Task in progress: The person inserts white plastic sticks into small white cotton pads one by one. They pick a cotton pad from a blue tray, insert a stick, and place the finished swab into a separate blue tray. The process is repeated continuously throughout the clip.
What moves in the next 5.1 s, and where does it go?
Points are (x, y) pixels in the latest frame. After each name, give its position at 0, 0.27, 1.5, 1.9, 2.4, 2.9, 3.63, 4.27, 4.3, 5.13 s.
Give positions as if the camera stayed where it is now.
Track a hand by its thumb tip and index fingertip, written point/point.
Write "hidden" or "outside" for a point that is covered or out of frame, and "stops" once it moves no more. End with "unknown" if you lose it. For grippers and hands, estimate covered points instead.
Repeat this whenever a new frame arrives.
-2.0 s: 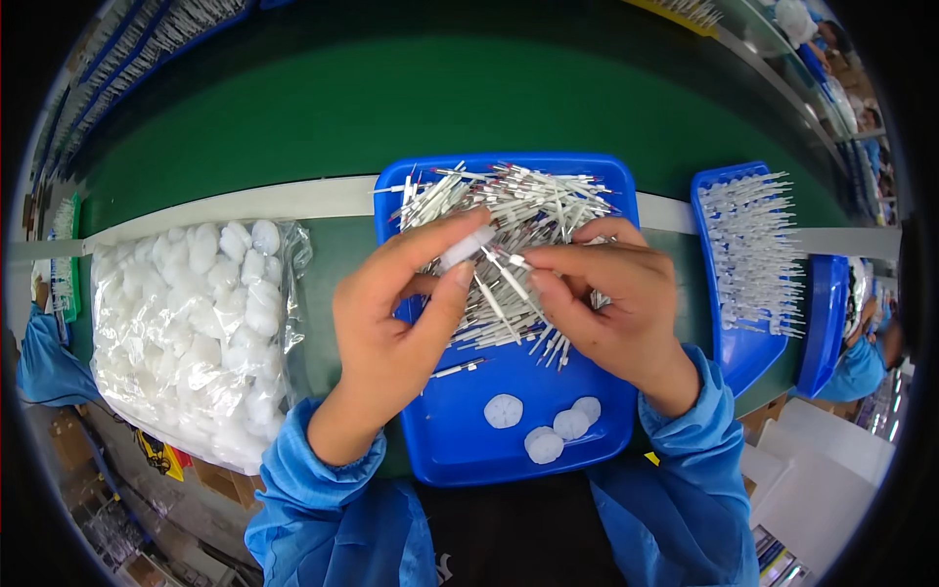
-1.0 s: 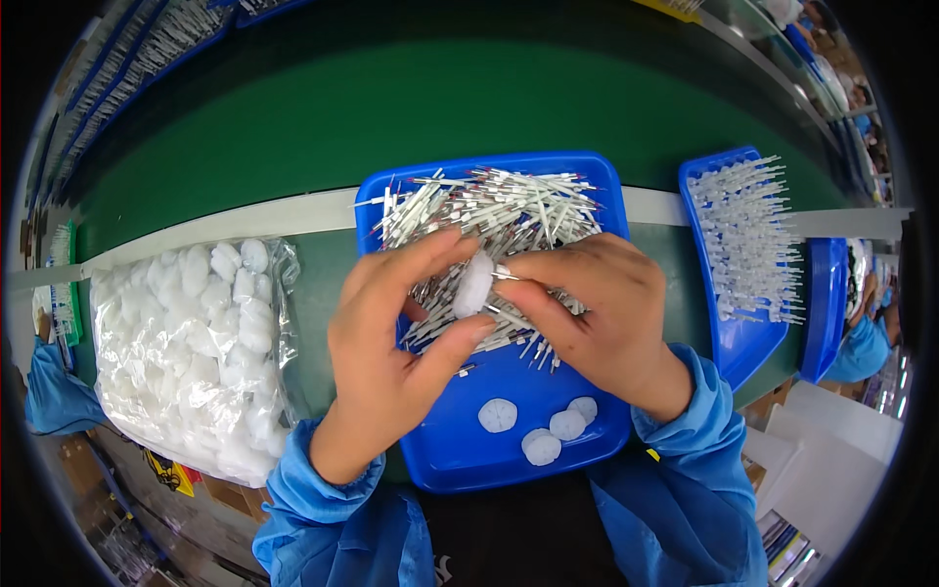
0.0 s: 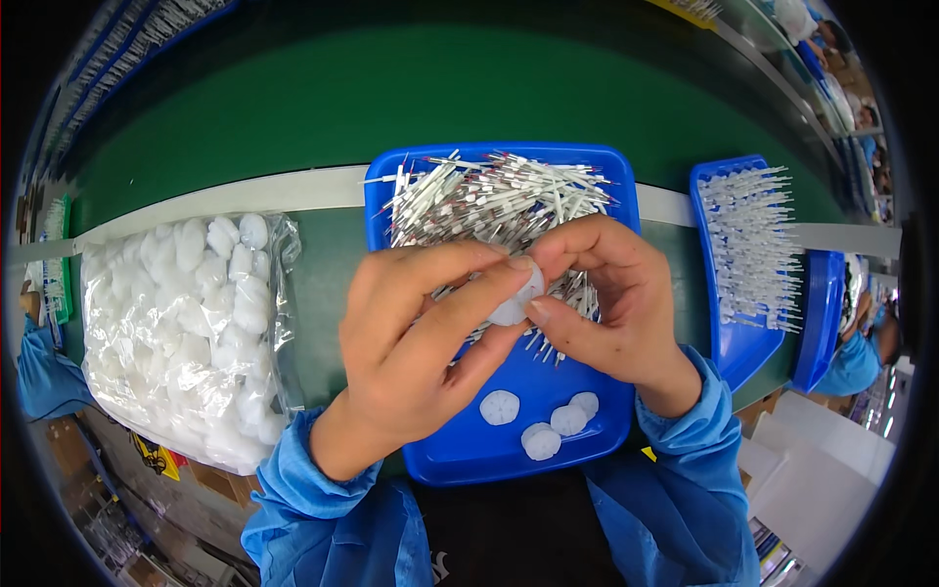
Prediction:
white round slotted pad: (515, 293) (521, 296) (463, 262) (463, 259) (487, 264) (483, 278) (508, 302) (387, 252) (393, 245) (473, 264)
thin white plastic stick: hidden hidden (560, 308) (528, 278) (526, 274) (506, 270) hidden hidden hidden hidden
left hand: (497, 321)/(510, 270) (499, 321)/(513, 276) (451, 271)/(477, 216) (456, 281)/(469, 231) (463, 292)/(487, 240) (471, 309)/(481, 259) (495, 329)/(509, 272) (349, 284)/(392, 206) (355, 273)/(401, 207) (456, 294)/(465, 240)
right hand: (525, 310)/(530, 260) (532, 320)/(535, 263) (569, 321)/(598, 297) (534, 292)/(532, 273) (519, 292)/(531, 275) (511, 288)/(523, 272) (534, 306)/(529, 265) (533, 367)/(526, 355) (528, 364)/(522, 352) (528, 279)/(522, 251)

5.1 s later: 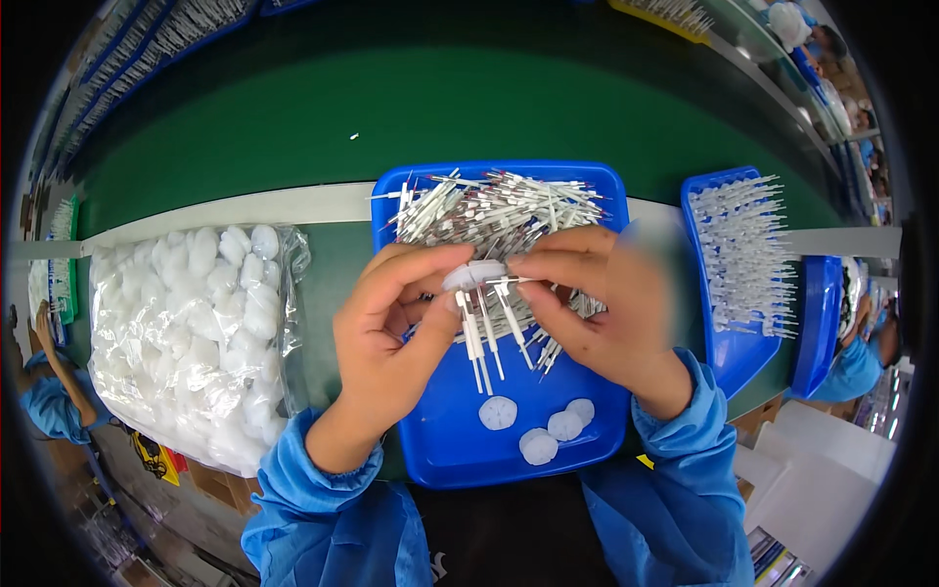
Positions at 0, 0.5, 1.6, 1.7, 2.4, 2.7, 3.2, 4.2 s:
white round slotted pad: (474, 274) (460, 259) (471, 277) (472, 278) (476, 298) (496, 308) (516, 319) (479, 399)
left hand: (458, 302)/(466, 252) (450, 287)/(453, 245) (461, 303)/(468, 263) (461, 304)/(466, 264) (487, 333)/(473, 266) (492, 340)/(506, 282) (496, 350)/(518, 295) (448, 397)/(467, 377)
right hand: (525, 289)/(519, 262) (532, 296)/(516, 269) (524, 301)/(527, 282) (524, 302)/(526, 281) (535, 291)/(531, 250) (521, 312)/(515, 278) (528, 345)/(530, 304) (511, 399)/(508, 380)

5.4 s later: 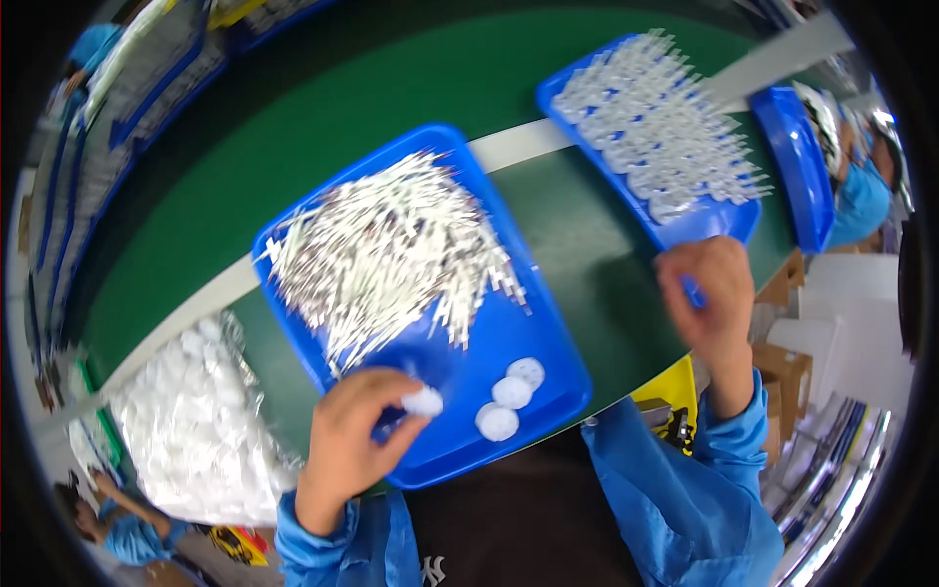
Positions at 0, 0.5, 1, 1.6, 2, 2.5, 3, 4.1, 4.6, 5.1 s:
white round slotted pad: (421, 401) (307, 301) (332, 315) (323, 300) (339, 305) (352, 315) (366, 323) (372, 324) (381, 330) (328, 331)
thin white plastic stick: hidden hidden (392, 310) (394, 300) (392, 300) (374, 294) hidden hidden hidden (374, 383)
thin white plastic stick: hidden hidden hidden hidden hidden hidden hidden hidden (475, 345) (467, 366)
left hand: (419, 415)/(411, 385) (329, 316)/(310, 272) (351, 336)/(326, 289) (341, 320)/(322, 278) (356, 320)/(336, 279) (374, 331)/(344, 285) (397, 339)/(356, 298) (395, 339)/(358, 309) (421, 356)/(365, 301) (354, 333)/(346, 299)
right hand: (668, 271)/(667, 269) (456, 340)/(432, 337) (390, 321)/(375, 302) (401, 315)/(384, 293) (390, 320)/(386, 294) (401, 305)/(378, 288) (396, 327)/(369, 283) (402, 336)/(381, 293) (503, 347)/(479, 332) (491, 373)/(480, 360)

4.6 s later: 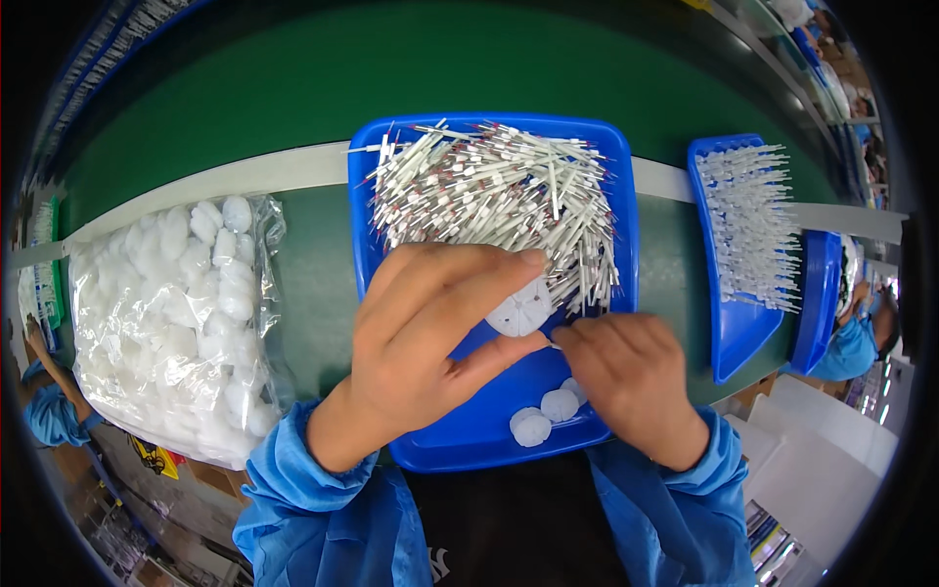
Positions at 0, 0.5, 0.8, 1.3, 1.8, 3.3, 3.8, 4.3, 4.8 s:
white round slotted pad: (518, 305) (460, 283) (481, 280) (475, 264) (488, 279) (522, 309) (427, 363) (452, 278) (482, 274)
thin white plastic stick: hidden (486, 361) (522, 346) (514, 310) hidden hidden (449, 422) (484, 344) (505, 340)
thin white plastic stick: (555, 345) (537, 363) (532, 296) (520, 283) (514, 274) hidden (452, 413) (502, 334) (520, 334)
thin white plastic stick: hidden hidden hidden hidden hidden hidden hidden (600, 264) (528, 291)
left hand: (525, 342)/(520, 267) (478, 295)/(488, 253) (486, 295)/(494, 236) (469, 283)/(485, 230) (469, 283)/(492, 242) (513, 332)/(534, 291) (445, 389)/(448, 335) (453, 295)/(466, 233) (479, 294)/(493, 240)
right hand: (578, 356)/(569, 334) (555, 377)/(560, 362) (531, 309)/(538, 287) (523, 302)/(523, 273) (511, 291)/(523, 276) (535, 342)/(542, 279) (516, 268)/(500, 254) (603, 286)/(607, 265) (524, 314)/(525, 283)

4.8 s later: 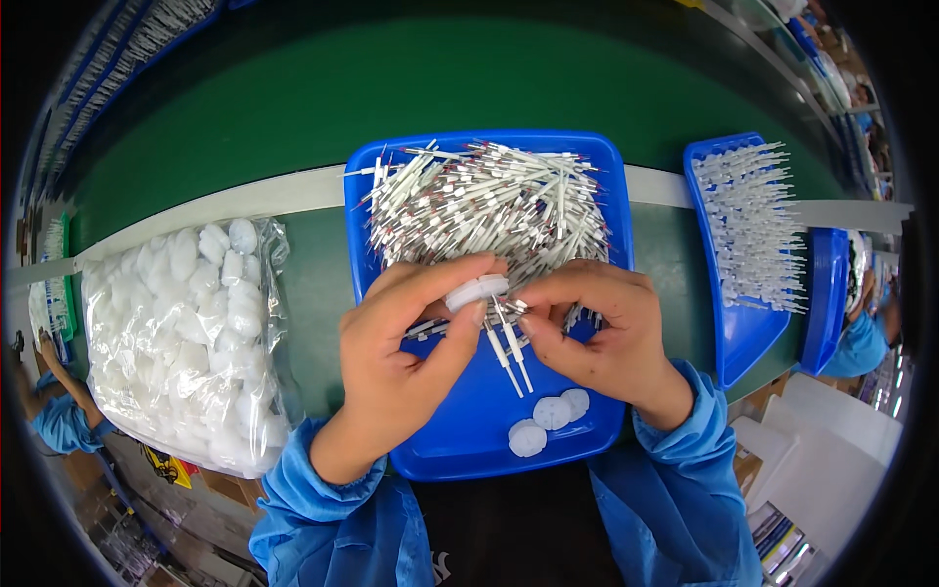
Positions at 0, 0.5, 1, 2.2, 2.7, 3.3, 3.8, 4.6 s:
white round slotted pad: (477, 291) (476, 293) (476, 309) (524, 342) (460, 371) (478, 297) (488, 292) (490, 295)
thin white plastic stick: (500, 354) (497, 346) (507, 348) hidden (456, 427) (495, 366) (490, 370) hidden
thin white plastic stick: (515, 348) (524, 337) hidden hidden (477, 421) (508, 358) (508, 359) hidden
thin white plastic stick: (524, 305) (517, 299) (500, 295) hidden (488, 420) (527, 343) (536, 346) hidden
thin white plastic stick: hidden hidden hidden hidden hidden (588, 293) (540, 298) (528, 298)
left hand: (475, 310)/(486, 257) (467, 311)/(480, 265) (470, 327)/(480, 277) (501, 360)/(520, 325) (480, 403)/(481, 346) (462, 312)/(488, 265) (475, 312)/(487, 263) (483, 318)/(495, 268)
right hand: (520, 327)/(520, 298) (512, 319)/(523, 300) (506, 312)/(521, 295) (525, 369)/(534, 305) (537, 276)/(527, 260) (550, 320)/(546, 298) (541, 304)/(542, 279) (518, 315)/(533, 291)

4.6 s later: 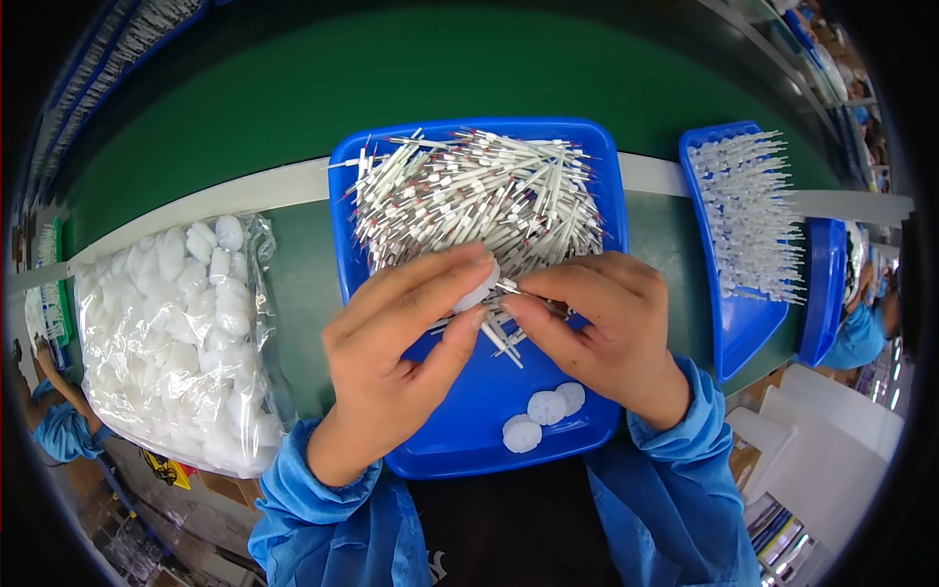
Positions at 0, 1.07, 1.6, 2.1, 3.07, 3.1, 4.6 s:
white round slotted pad: (478, 288) (488, 316) (508, 326) (448, 333) (449, 289) (449, 290) (473, 317)
left hand: (472, 312)/(482, 260) (494, 344)/(489, 278) (495, 354)/(508, 298) (426, 334)/(461, 297) (438, 318)/(446, 266) (438, 319)/(446, 267) (473, 345)/(468, 291)
right hand: (508, 308)/(523, 283) (526, 318)/(520, 263) (531, 333)/(533, 300) (529, 257)/(513, 237) (511, 325)/(513, 300) (513, 323)/(515, 298) (508, 334)/(503, 280)

